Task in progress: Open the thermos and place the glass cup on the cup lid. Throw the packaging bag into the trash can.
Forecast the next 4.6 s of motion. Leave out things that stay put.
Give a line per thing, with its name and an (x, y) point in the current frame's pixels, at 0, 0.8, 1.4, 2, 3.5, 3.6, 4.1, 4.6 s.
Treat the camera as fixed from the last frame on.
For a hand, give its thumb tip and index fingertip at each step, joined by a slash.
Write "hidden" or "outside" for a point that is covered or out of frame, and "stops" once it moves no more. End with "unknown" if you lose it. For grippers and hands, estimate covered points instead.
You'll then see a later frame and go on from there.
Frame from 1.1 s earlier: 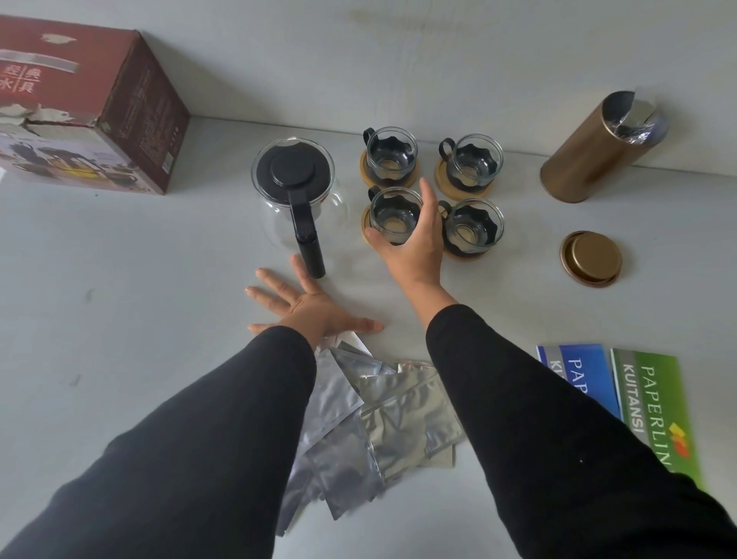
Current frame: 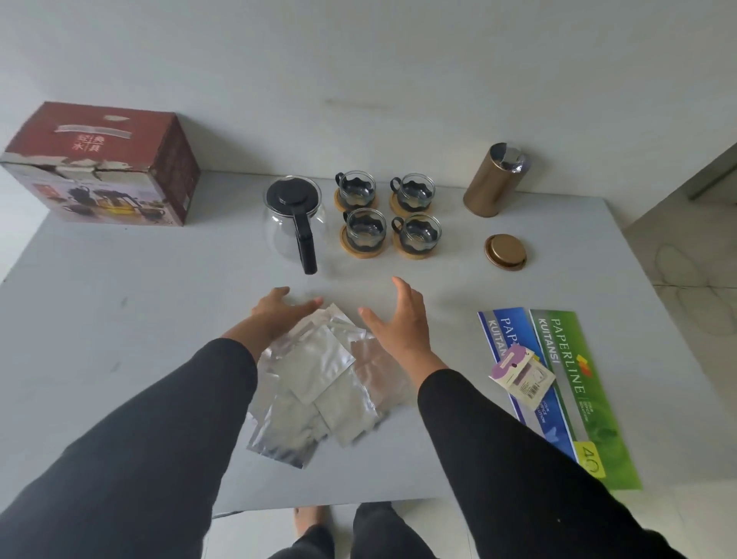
bunch of silver foil bags: (325, 386) (325, 381) (319, 392) (325, 393) (656, 551) outside (624, 551) (547, 545)
left hand: (322, 299)/(287, 290) (329, 444)/(298, 344) (320, 389)/(277, 350) (321, 386)/(308, 385) outside/(689, 543) outside/(714, 558) outside outside/(600, 536)
right hand: (362, 306)/(394, 276) (354, 377)/(399, 332) (315, 397)/(351, 351) (313, 403)/(377, 355) outside outside outside outside

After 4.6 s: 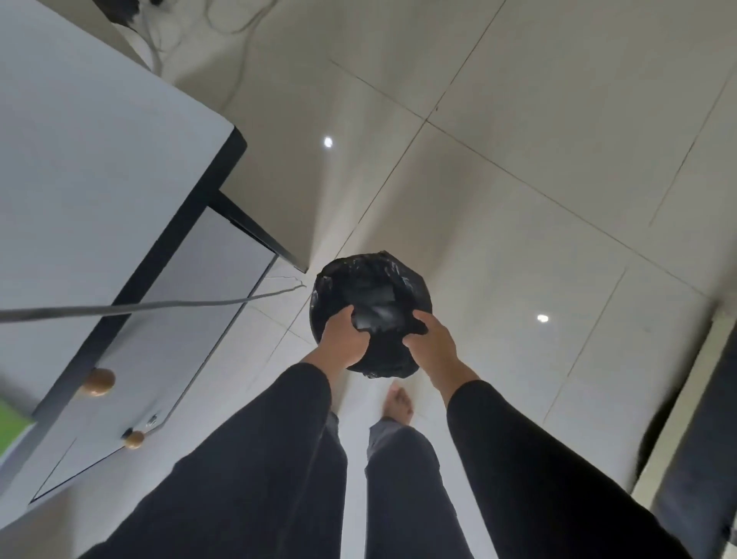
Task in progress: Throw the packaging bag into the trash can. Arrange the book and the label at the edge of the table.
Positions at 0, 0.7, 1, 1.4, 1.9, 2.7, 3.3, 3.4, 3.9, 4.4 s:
green receipt book: (11, 426) (11, 426) (11, 426) (11, 426) (11, 426) (12, 303) outside outside outside outside
left hand: (365, 332)/(350, 304) (127, 258)/(140, 211) outside outside outside outside outside outside outside outside
right hand: (408, 336)/(412, 310) (243, 203)/(284, 172) outside outside outside outside outside outside outside outside

